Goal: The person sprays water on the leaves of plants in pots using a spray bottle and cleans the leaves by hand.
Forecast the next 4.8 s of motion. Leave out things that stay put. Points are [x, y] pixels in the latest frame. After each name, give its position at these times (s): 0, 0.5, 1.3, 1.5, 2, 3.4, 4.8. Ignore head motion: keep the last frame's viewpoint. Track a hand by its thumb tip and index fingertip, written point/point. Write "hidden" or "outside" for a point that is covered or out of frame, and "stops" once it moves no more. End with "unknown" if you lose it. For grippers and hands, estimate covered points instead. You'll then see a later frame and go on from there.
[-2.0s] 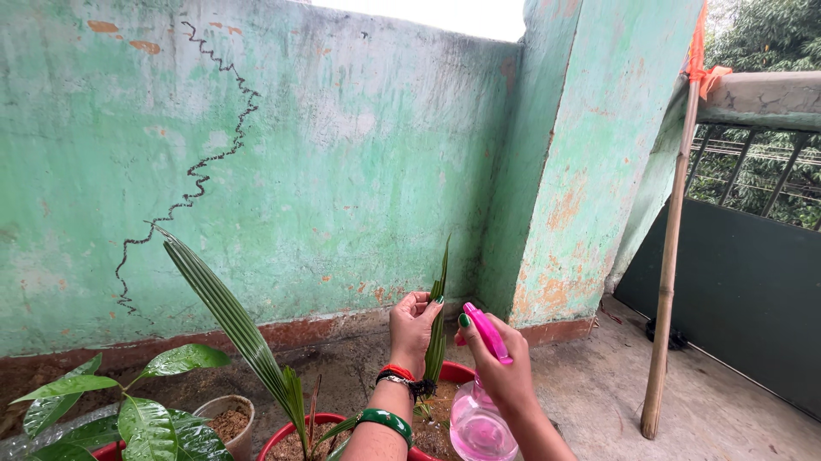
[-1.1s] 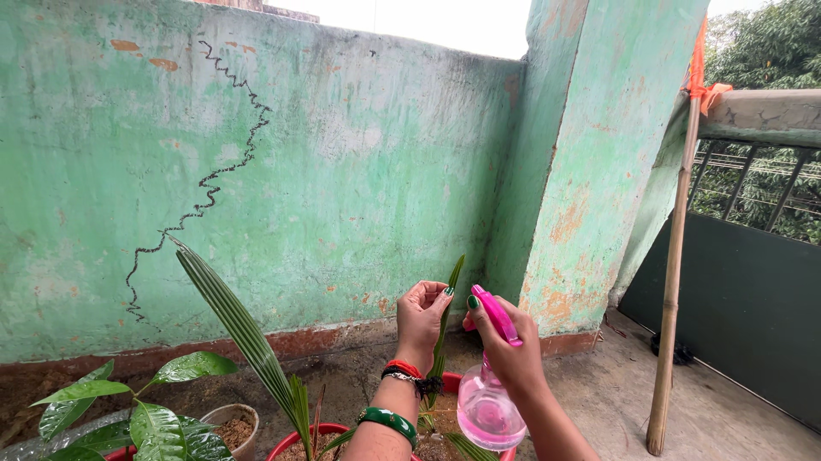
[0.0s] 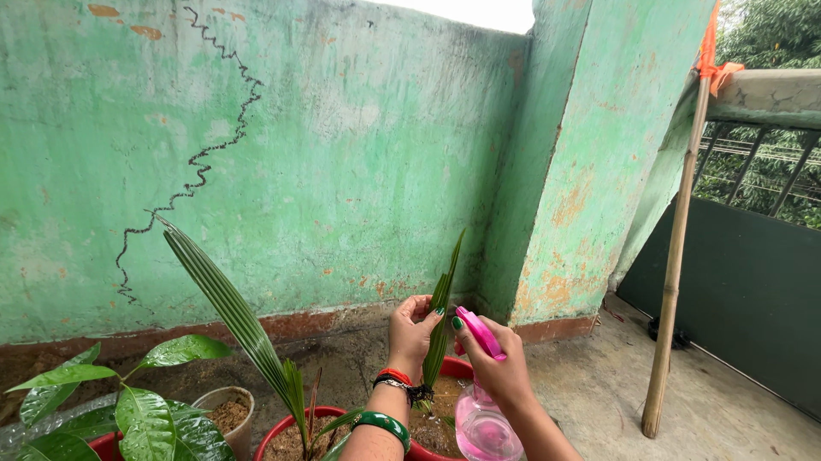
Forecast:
pink spray bottle: [485, 394] [481, 421] [475, 445] [477, 451] [476, 458] [455, 457] outside
left hand: [441, 311]/[439, 300] [433, 340]/[431, 329] [425, 357]/[426, 334] [424, 358]/[425, 334] [403, 356]/[394, 326] [349, 369]/[369, 372] [371, 408]/[376, 418]
right hand: [459, 325]/[459, 336] [454, 360]/[452, 368] [450, 405]/[452, 407] [454, 417]/[454, 419] [456, 437]/[455, 441] [429, 417]/[430, 417] [444, 431]/[447, 447]

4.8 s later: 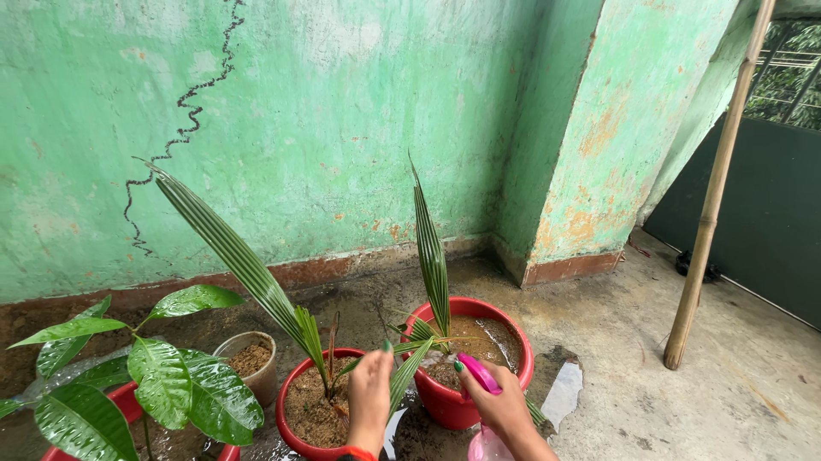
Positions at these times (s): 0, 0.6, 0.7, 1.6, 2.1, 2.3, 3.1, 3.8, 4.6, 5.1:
pink spray bottle: [485, 403] [488, 431] [486, 432] [469, 457] outside outside outside outside outside outside
left hand: [387, 350]/[393, 359] [430, 425]/[424, 409] [432, 432]/[425, 416] outside/[426, 447] outside outside outside outside outside outside/[388, 443]
right hand: [462, 370]/[465, 385] [468, 415]/[466, 411] [467, 414]/[465, 407] [450, 445]/[455, 443] outside outside outside outside outside outside

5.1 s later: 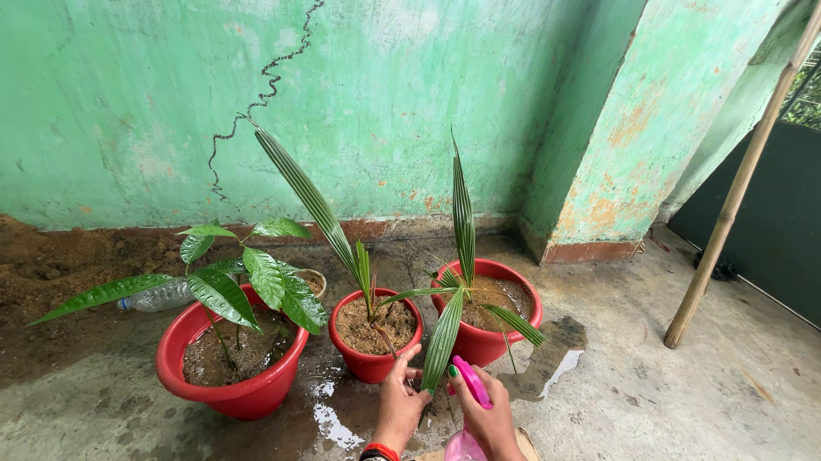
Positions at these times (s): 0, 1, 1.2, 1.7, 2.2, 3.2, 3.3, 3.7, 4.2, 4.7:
pink spray bottle: [470, 405] [472, 400] [475, 394] [477, 397] [480, 408] [413, 437] [409, 436] [396, 437] [387, 417] [389, 403]
left hand: [431, 396]/[417, 345] [425, 411]/[425, 346] [422, 411]/[434, 355] [432, 388]/[417, 345] [355, 397]/[376, 393] [353, 392]/[359, 385] [353, 392]/[358, 384] [359, 380]/[367, 377] [359, 388]/[365, 382] [356, 390]/[364, 385]
right hand: [454, 373]/[455, 383] [460, 345]/[460, 354] [465, 338]/[465, 339] [473, 346]/[466, 349] [473, 374]/[462, 385] [394, 437]/[400, 423] [390, 437]/[398, 424] [375, 433]/[382, 431] [366, 406]/[373, 401] [372, 382]/[377, 382]

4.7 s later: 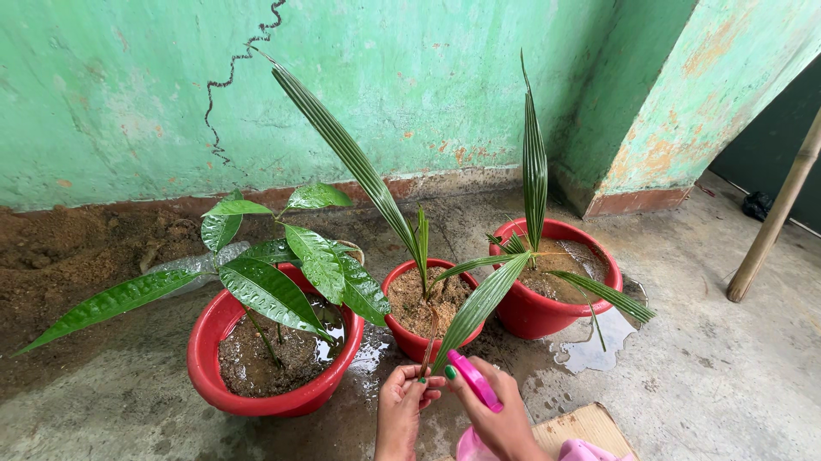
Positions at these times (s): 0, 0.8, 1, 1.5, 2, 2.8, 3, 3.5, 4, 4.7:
pink spray bottle: [476, 400] [489, 370] [492, 357] [508, 337] [492, 324] [485, 299] [484, 295] [493, 294] [508, 310] [499, 321]
left hand: [423, 379]/[430, 372] [411, 367]/[409, 355] [410, 337]/[402, 321] [431, 250]/[406, 226] [422, 259]/[419, 245] [426, 245]/[425, 240] [428, 233]/[427, 229] [430, 237]/[427, 221] [428, 274]/[416, 258] [450, 285]/[445, 268]
right hand: [454, 377]/[455, 374] [467, 359]/[463, 355] [472, 349]/[468, 348] [493, 334]/[491, 333] [474, 321]/[478, 305] [466, 283]/[479, 260] [464, 277]/[475, 256] [472, 276]/[471, 271] [493, 291]/[492, 286] [479, 311]/[483, 300]

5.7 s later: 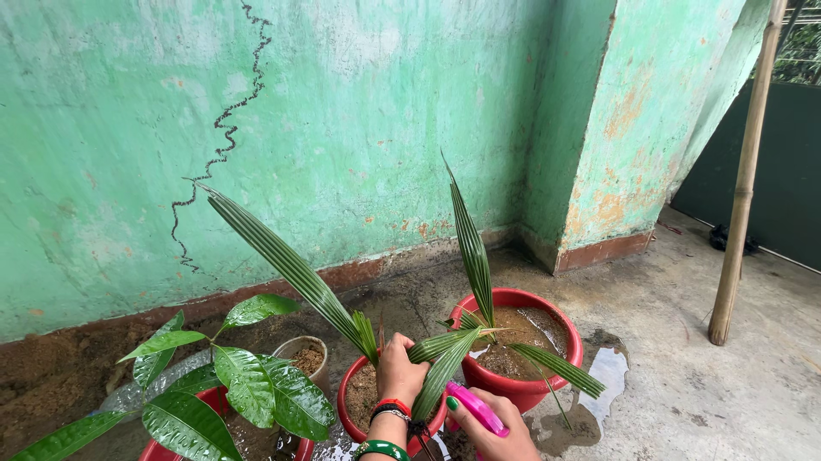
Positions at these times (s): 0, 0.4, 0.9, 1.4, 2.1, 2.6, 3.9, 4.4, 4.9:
pink spray bottle: [477, 415] [466, 414] [471, 414] [478, 418] [470, 407] [486, 403] [464, 407] [464, 411] [454, 410]
left hand: [426, 363]/[411, 348] [427, 359]/[408, 346] [418, 365]/[408, 350] [407, 343]/[404, 329] [413, 333]/[412, 327] [423, 318]/[422, 315] [422, 338]/[423, 328] [389, 349]/[396, 347] [352, 348]/[348, 338]
right hand: [454, 406]/[449, 409] [444, 407]/[447, 392] [452, 410]/[454, 395] [456, 412]/[451, 403] [448, 393]/[457, 372] [466, 361]/[457, 353] [441, 397]/[446, 386] [442, 402]/[448, 389] [433, 407]/[437, 395]

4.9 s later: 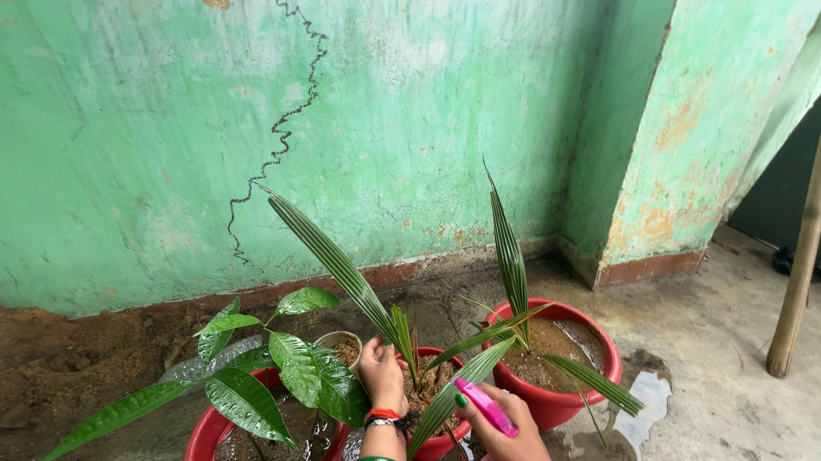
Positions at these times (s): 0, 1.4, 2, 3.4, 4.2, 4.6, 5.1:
pink spray bottle: [486, 412] [456, 387] [457, 382] [461, 365] [458, 330] [465, 306] [462, 334]
left hand: [389, 344]/[385, 334] [395, 313]/[395, 305] [396, 297]/[396, 290] [393, 261]/[391, 264] [391, 231]/[387, 235] [394, 225]/[389, 228] [397, 250]/[390, 251]
right hand: [466, 407]/[469, 396] [427, 367]/[429, 352] [430, 347]/[436, 339] [420, 290]/[433, 268] [409, 247]/[409, 248] [411, 214]/[414, 232] [411, 258]/[411, 255]

